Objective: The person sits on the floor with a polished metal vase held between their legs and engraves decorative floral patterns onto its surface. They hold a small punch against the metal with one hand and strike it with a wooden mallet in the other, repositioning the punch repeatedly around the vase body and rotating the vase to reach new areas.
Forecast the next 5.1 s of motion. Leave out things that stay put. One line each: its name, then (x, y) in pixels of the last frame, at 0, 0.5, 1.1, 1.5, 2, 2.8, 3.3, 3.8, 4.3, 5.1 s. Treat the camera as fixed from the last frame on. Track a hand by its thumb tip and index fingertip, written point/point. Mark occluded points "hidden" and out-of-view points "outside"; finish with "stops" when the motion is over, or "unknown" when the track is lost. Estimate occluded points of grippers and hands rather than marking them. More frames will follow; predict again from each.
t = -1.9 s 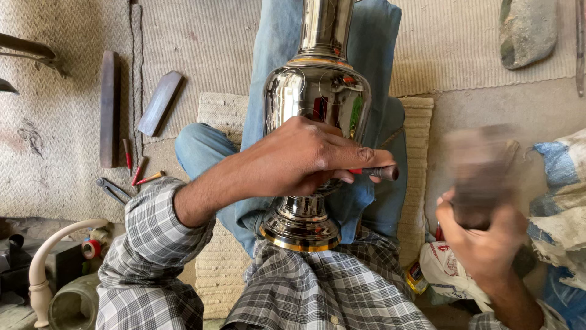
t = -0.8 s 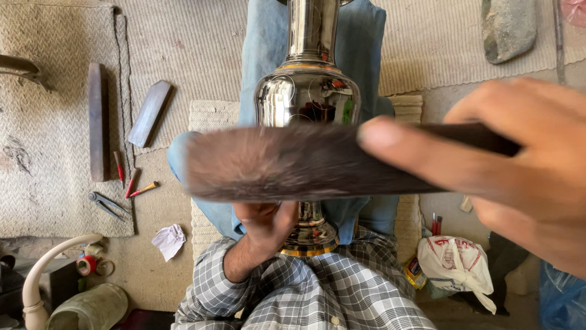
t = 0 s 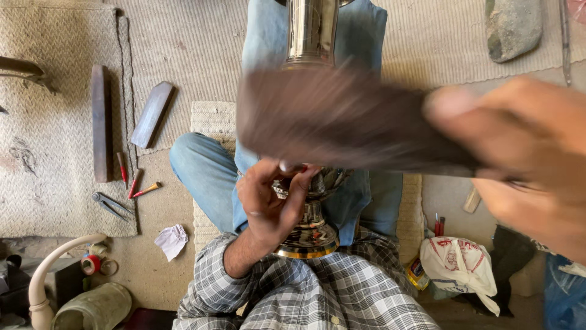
dark wooden mallet stick: (375, 126) (396, 143) (446, 153) (469, 186) (423, 223) (439, 215) (490, 148) (392, 123) (377, 132) (382, 115)
metal punch with red band: (290, 171) (310, 169) (336, 166) (362, 184) (360, 202) (364, 184) (351, 156) hidden hidden hidden
left hand: (307, 171)/(288, 162) (321, 164)/(322, 146) (327, 167)/(345, 145) (337, 180)/(386, 173) (341, 206)/(385, 204) (349, 196)/(399, 189) (333, 164)/(366, 133) (310, 152)/(291, 119) (305, 166)/(282, 157) (307, 159)/(286, 145)
right hand: (479, 165)/(431, 106) (482, 169)/(425, 113) (466, 186)/(489, 126) (424, 210)/(475, 183) (400, 214)/(422, 209) (418, 214)/(472, 213) (438, 192)/(465, 158) (489, 147)/(420, 90) (496, 145)/(393, 110) (486, 130)/(406, 94)

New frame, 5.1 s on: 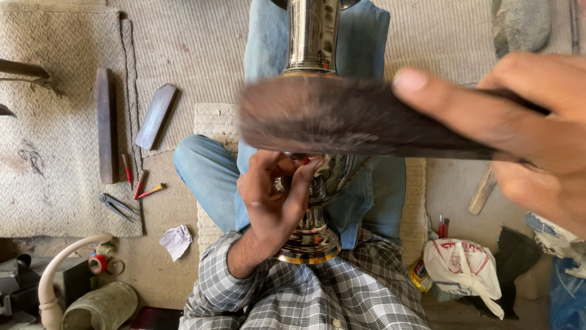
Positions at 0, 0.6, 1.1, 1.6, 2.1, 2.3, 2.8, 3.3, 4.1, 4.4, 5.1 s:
dark wooden mallet stick: (385, 119) (465, 122) (423, 172) (422, 172) (414, 146) (459, 119) (431, 151) (478, 187) (427, 219) (468, 242) (471, 240)
metal punch with red band: hidden (347, 158) (355, 167) (349, 167) (304, 153) (309, 160) (343, 158) (366, 179) (371, 187) (368, 199) (355, 153)
left hand: (310, 162)/(288, 149) (337, 167)/(360, 137) (330, 173)/(374, 148) (344, 169)/(374, 155) (318, 160)/(300, 132) (318, 165)/(303, 142) (335, 167)/(355, 132) (350, 187)/(392, 166) (363, 200)/(412, 190) (351, 205)/(400, 208) (352, 166)/(381, 138)
right hand: (491, 134)/(409, 99) (463, 183)/(475, 109) (435, 202)/(453, 169) (421, 211)/(449, 165) (462, 172)/(464, 135) (460, 175)/(461, 133) (467, 192)/(467, 123) (425, 214)/(459, 190) (394, 226)/(435, 211) (401, 226)/(459, 230) (396, 221)/(462, 215)

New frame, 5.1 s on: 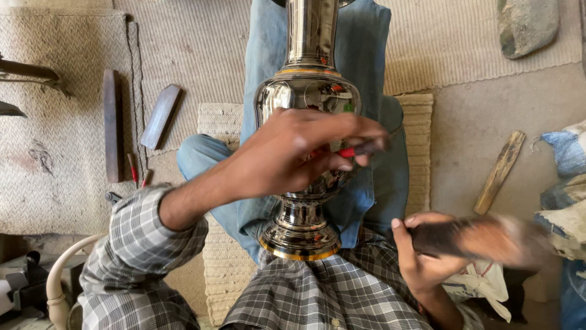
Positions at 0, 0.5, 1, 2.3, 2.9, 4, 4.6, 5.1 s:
dark wooden mallet stick: (476, 240) (486, 197) (434, 210) (465, 208) (435, 139) (465, 117) outside (454, 118)
metal punch with red band: (354, 150) (352, 174) (365, 189) (371, 187) (332, 155) (310, 124) (356, 145) (337, 145)
left hand: (352, 163)/(380, 135) (342, 188)/(378, 161) (351, 200)/(398, 190) (356, 191)/(405, 185) (333, 165)/(338, 130) (323, 140)/(308, 95) (350, 160)/(377, 116) (335, 157)/(342, 111)
right hand: (399, 220)/(467, 214) (408, 226)/(463, 206) (423, 230)/(459, 221) (445, 222)/(488, 214) (480, 178)/(481, 112) (473, 164)/(501, 90) (519, 172)/(545, 166) (498, 151)/(489, 81)

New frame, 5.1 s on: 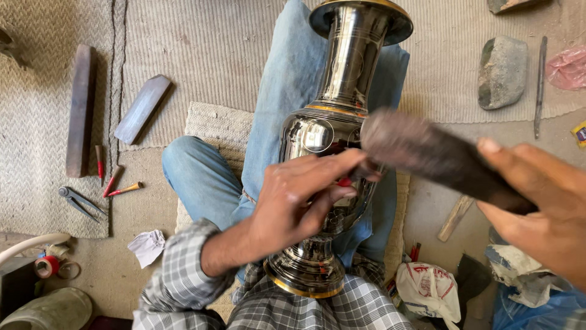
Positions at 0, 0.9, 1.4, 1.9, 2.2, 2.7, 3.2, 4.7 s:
dark wooden mallet stick: (449, 162) (373, 178) (467, 170) (545, 241) (456, 164) (421, 114) (459, 185) (432, 119)
metal punch with red band: (351, 178) (349, 164) (348, 156) (375, 183) (355, 169) (311, 162) (372, 180) (329, 164)
left hand: (343, 187)/(365, 149) (309, 209)/(255, 186) (354, 170)/(367, 129) (358, 190)/(405, 164) (354, 177)/(372, 143) (330, 173)/(304, 149) (352, 184)/(400, 162) (333, 174)/(330, 136)
right hand: (480, 197)/(488, 139) (483, 191)/(370, 162) (474, 207)/(503, 148) (497, 228)/(517, 224) (506, 209)/(497, 161) (499, 149)/(439, 117) (494, 226)/(500, 169) (474, 155)/(456, 87)

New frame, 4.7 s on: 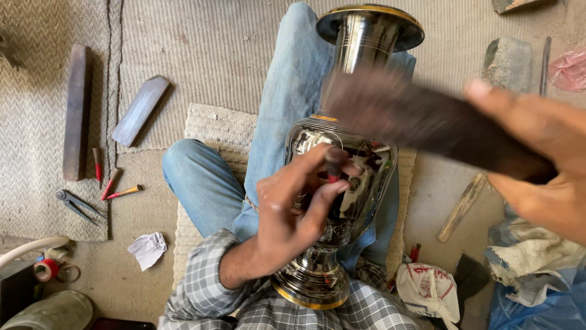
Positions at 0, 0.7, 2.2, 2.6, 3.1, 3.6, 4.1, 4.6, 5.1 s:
dark wooden mallet stick: (438, 126) (410, 128) (497, 229) (508, 295) (520, 239) (472, 221) (507, 114) (429, 129) (432, 84)
metal punch with red band: (333, 171) (323, 172) (388, 215) (383, 236) (396, 204) (393, 201) (363, 163) (328, 168) (314, 168)
left hand: (338, 181)/(335, 144) (337, 181)/(312, 156) (365, 220)/(422, 209) (352, 224)/(412, 241) (372, 210)/(432, 203) (357, 190)/(433, 194) (360, 178)/(370, 141) (342, 171)/(326, 150) (339, 174)/(305, 155)
right hand: (480, 163)/(464, 95) (498, 127)/(429, 104) (454, 236)/(471, 228) (443, 249)/(460, 246) (460, 234)/(509, 237) (469, 231)/(506, 223) (493, 180)/(489, 160) (504, 132)/(418, 90) (512, 100)/(441, 66)

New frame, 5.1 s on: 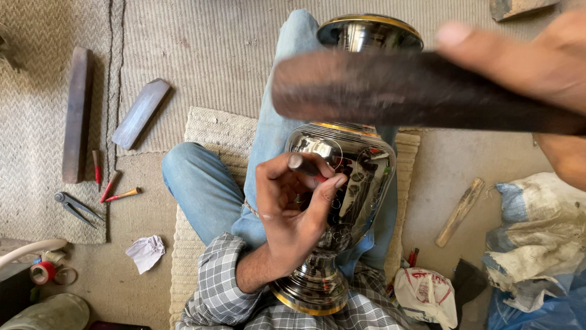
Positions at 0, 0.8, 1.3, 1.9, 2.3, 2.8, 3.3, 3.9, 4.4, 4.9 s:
dark wooden mallet stick: (430, 92) (485, 94) (469, 146) (486, 208) (463, 209) (429, 130) (448, 156) (476, 208) (516, 266) (472, 255)
metal punch with red band: (313, 173) (359, 168) (362, 170) (385, 200) (379, 191) (321, 174) (356, 177) (391, 201) (392, 226) (398, 222)
left hand: (338, 180)/(304, 160) (363, 182)/(366, 141) (358, 184)/(374, 145) (363, 199)/(419, 189) (364, 191)/(407, 175) (336, 184)/(312, 151) (359, 187)/(364, 148) (368, 204)/(423, 178) (368, 229)/(431, 227) (376, 226)/(439, 225)
right hand: (509, 108)/(439, 74) (519, 162)/(481, 108) (501, 191)/(505, 130) (468, 230)/(504, 194) (454, 228)/(503, 195) (490, 178)/(481, 126) (500, 186)/(470, 120) (477, 239)/(513, 207) (452, 246)/(485, 244) (436, 252)/(494, 242)

